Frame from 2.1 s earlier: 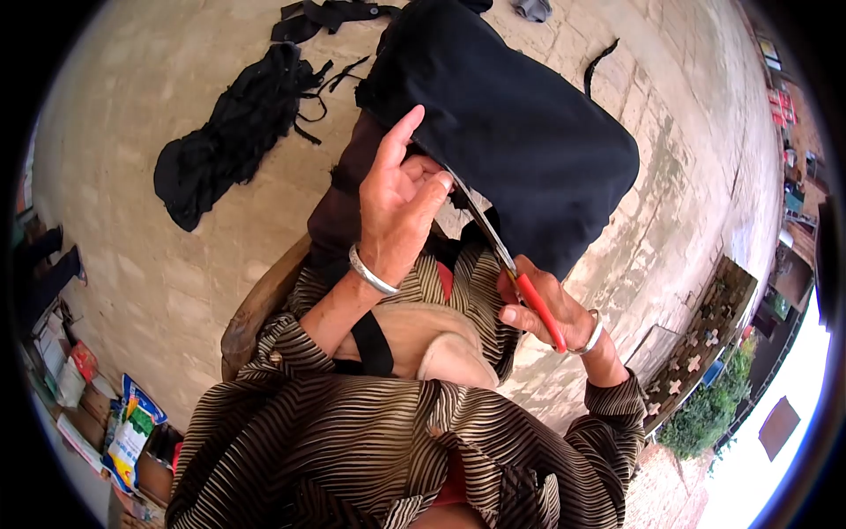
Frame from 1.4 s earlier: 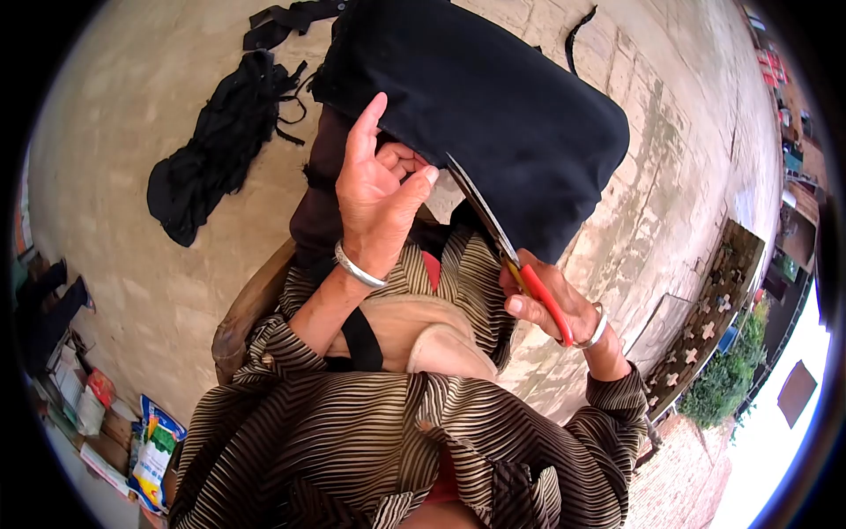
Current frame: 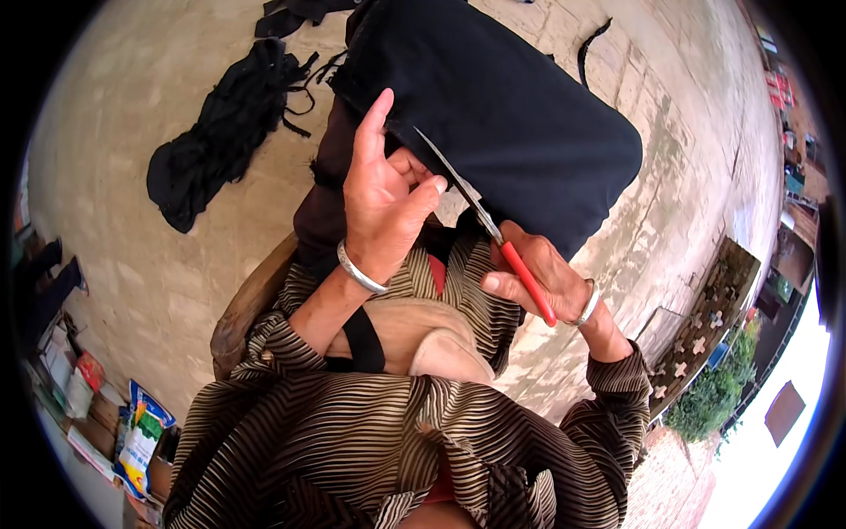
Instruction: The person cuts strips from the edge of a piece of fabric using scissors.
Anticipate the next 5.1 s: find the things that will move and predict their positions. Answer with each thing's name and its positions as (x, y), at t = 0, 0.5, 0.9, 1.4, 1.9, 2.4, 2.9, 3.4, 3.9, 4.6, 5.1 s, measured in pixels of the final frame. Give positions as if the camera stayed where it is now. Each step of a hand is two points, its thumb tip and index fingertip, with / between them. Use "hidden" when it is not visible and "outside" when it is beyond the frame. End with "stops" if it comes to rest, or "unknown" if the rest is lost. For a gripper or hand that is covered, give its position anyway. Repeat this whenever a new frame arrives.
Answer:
red-handled scissors: (496, 234) (491, 220) (491, 220) (482, 208) (481, 206) (475, 194) (473, 197) (462, 183) (457, 179) (447, 168) (444, 155)
large black fabric piece: (496, 119) (492, 112) (491, 108) (486, 104) (487, 103) (489, 104) (492, 104) stops
left hand: (447, 186)/(401, 94) (442, 184)/(384, 90) (425, 153)/(387, 82) (422, 157)/(360, 74) (419, 161)/(355, 75) (421, 165)/(357, 79) (396, 124)/(358, 62) (395, 127)/(342, 53) (395, 133)/(347, 54) (393, 133)/(330, 58) (393, 138)/(338, 66)
right hand: (480, 279)/(515, 263) (475, 244)/(500, 249) (475, 248)/(516, 254) (464, 265)/(492, 242) (468, 239)/(493, 242) (453, 223)/(489, 229) (452, 233)/(491, 229) (446, 236)/(467, 216) (442, 231)/(470, 219) (430, 217)/(462, 221) (420, 179)/(464, 200)

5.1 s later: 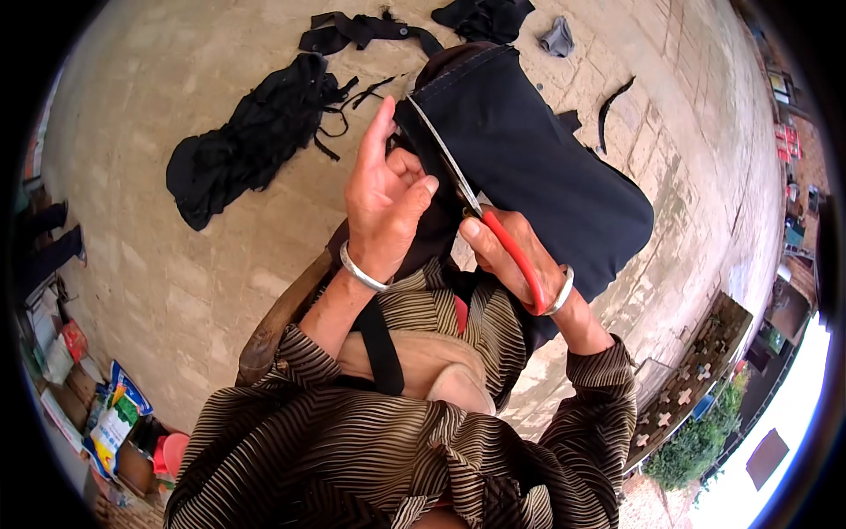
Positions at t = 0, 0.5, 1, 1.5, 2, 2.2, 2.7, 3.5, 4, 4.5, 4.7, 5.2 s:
red-handled scissors: (477, 208) (476, 189) (460, 180) (455, 171) (451, 171) (439, 152) (513, 306) (552, 334) (595, 331) (763, 356) (743, 378) (646, 328)
large black fabric piece: (529, 164) (532, 171) (527, 165) (534, 167) (540, 173) (551, 182) (558, 183) (534, 193) (541, 186) (644, 145) (658, 156) (532, 212)
black fabric strip: hidden hidden hidden hidden hidden (413, 146) (427, 212) (492, 214) stops
left hand: (437, 186)/(394, 107) (445, 186)/(402, 110) (437, 183)/(397, 114) (431, 181)/(393, 114) (439, 181)/(403, 117) (444, 186)/(408, 121) (365, 158)/(334, 95) (406, 58)/(405, 46) (472, 77)/(459, 67) unknown
right hand: (456, 228)/(488, 249) (453, 229)/(481, 231) (449, 186)/(476, 230) (440, 179)/(470, 224) (429, 208)/(459, 224) (422, 173)/(450, 213) (492, 373)/(528, 318) (538, 329)/(543, 335) (570, 319)/(581, 325) (752, 312)/(764, 315) (752, 353)/(758, 350) (634, 313)/(637, 315)

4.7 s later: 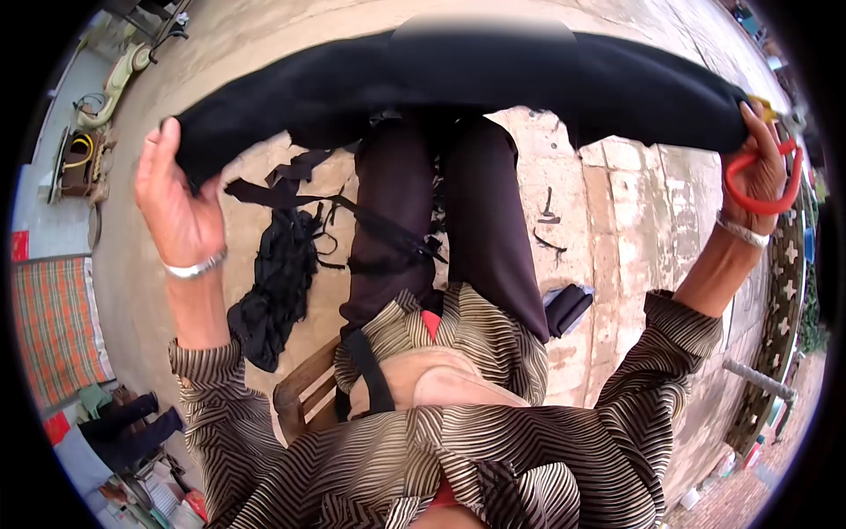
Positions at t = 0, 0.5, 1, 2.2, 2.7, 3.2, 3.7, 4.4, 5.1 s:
red-handled scissors: (769, 148) (689, 218) (589, 308) (497, 354) (488, 347) (484, 347) (475, 339) (470, 330) (461, 315)
large black fabric piece: (463, 77) (489, 203) (456, 212) (463, 211) (463, 212) (460, 212) (457, 210) (455, 207) (453, 203)
left hand: (166, 124)/(170, 124) (415, 265)/(422, 266) (424, 283)/(427, 281) (441, 295)/(439, 308) (441, 293)/(441, 309) (439, 294)/(439, 310) (439, 298)/(435, 313) stops
right hand: (748, 113)/(752, 103) (668, 215)/(672, 214) (577, 319)/(574, 332) (486, 387)/(507, 397) (473, 374)/(502, 384) (469, 372)/(497, 388) (459, 364)/(495, 379) (451, 350)/(486, 368) (442, 330)/(473, 358)

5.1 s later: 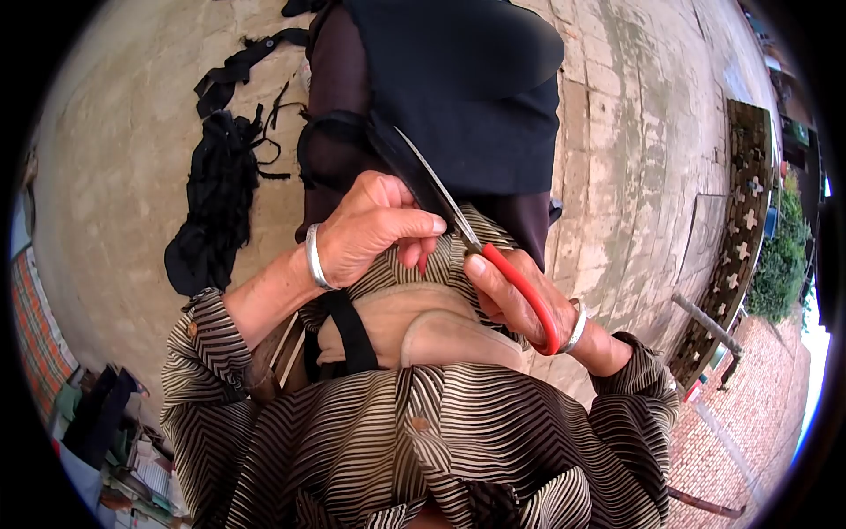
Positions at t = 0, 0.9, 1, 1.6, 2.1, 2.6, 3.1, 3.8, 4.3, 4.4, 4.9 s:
red-handled scissors: (477, 245) (466, 232) (468, 232) (458, 230) (457, 221) (444, 206) (441, 206) (433, 192) (429, 176) (429, 177) (431, 168)
left hand: (438, 225)/(433, 241) (437, 228)/(432, 241) (432, 211)/(427, 220) (409, 165)/(414, 176) (411, 173)/(419, 179) (406, 171)/(415, 179) (405, 172)/(410, 182) (404, 173)/(409, 187) (401, 179)/(402, 202) (402, 182)/(402, 203) (406, 185)/(408, 201)
right hand: (460, 268)/(488, 296) (455, 244)/(475, 289) (458, 239)/(489, 293) (443, 271)/(469, 282) (444, 264)/(458, 264) (429, 235)/(453, 258) (423, 235)/(444, 259) (419, 206)/(423, 240) (414, 186)/(416, 233) (422, 181)/(414, 235) (414, 187)/(421, 232)

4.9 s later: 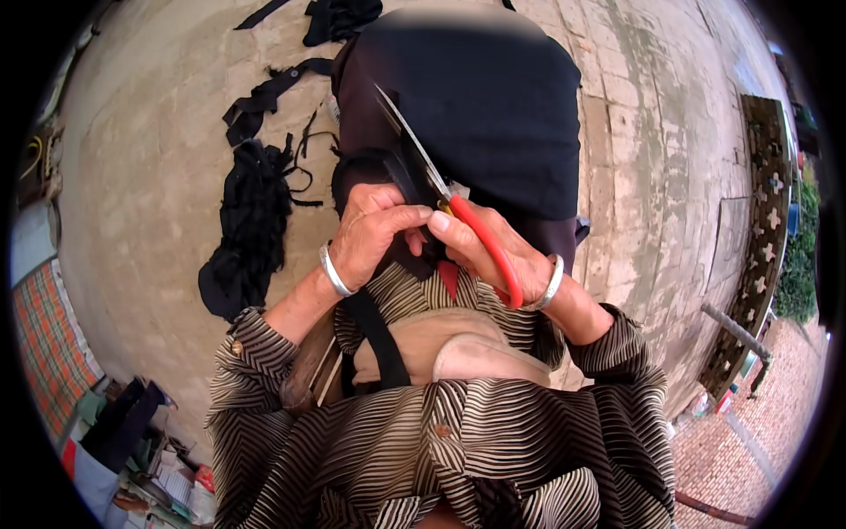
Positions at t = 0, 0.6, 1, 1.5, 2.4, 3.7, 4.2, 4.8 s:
red-handled scissors: (447, 196) (530, 234) (619, 217) (602, 188) (712, 124) (716, 169) (686, 136) (722, 117)
large black fabric piece: (485, 114) (486, 115) (486, 115) (486, 115) (514, 55) (494, 160) (477, 146) (519, 151)
black fabric strip: (419, 202) (328, 168) (268, 167) (258, 140) hidden hidden hidden hidden
left hand: (426, 211)/(429, 226) (349, 190)/(344, 176) (250, 182)/(247, 164) (269, 153)/(260, 145) outside (484, 321)/(487, 319) (426, 257)/(428, 238) (442, 175)/(438, 187)
right hand: (431, 214)/(442, 255) (504, 256)/(527, 259) (602, 214)/(600, 229) (586, 185)/(584, 198) (670, 124)/(689, 120) (691, 168)/(696, 162) (663, 135)/(672, 135) (696, 103)/(706, 112)

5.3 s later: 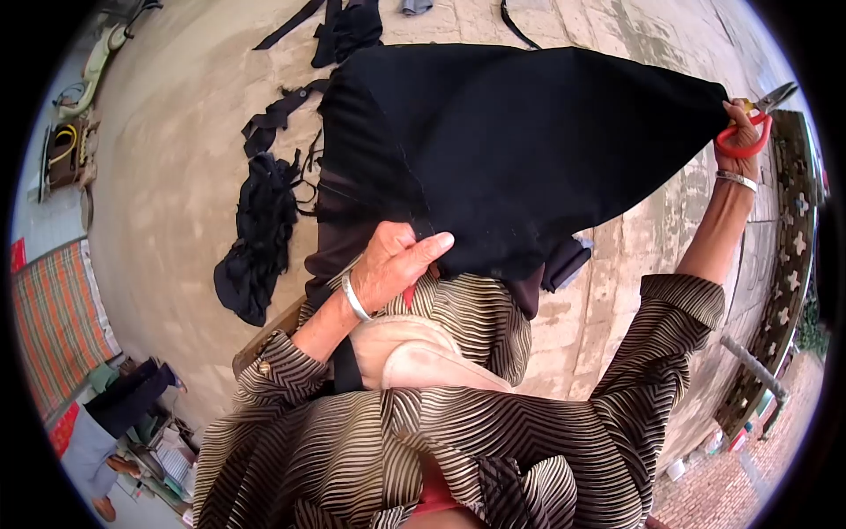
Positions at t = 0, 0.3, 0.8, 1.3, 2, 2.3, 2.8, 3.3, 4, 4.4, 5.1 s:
red-handled scissors: (755, 112) (787, 137) (558, 226) (545, 286) (524, 400) (508, 407) (497, 390) (494, 376) (496, 371) (495, 372) (496, 364)
large black fabric piece: (509, 152) (507, 149) (459, 157) (462, 169) (471, 187) (471, 184) (469, 186) (470, 184) (468, 181) stops
left hand: (450, 238)/(416, 277) (440, 243)/(409, 268) (404, 203)/(424, 209) (432, 238)/(428, 246) (448, 291)/(435, 306) (446, 300)/(441, 312) (446, 306)/(449, 321) (453, 305)/(461, 316) (456, 312)/(459, 323) (458, 312)/(459, 325) (456, 319)/(448, 332)
right hand: (727, 98)/(735, 96) (757, 131)/(758, 117) (550, 241)/(566, 233) (523, 306)/(536, 299) (503, 442)/(520, 412) (495, 444)/(508, 430) (479, 436)/(498, 415) (474, 421)/(493, 403) (477, 415)/(486, 405) (483, 392)/(492, 409) (488, 375)/(496, 410)

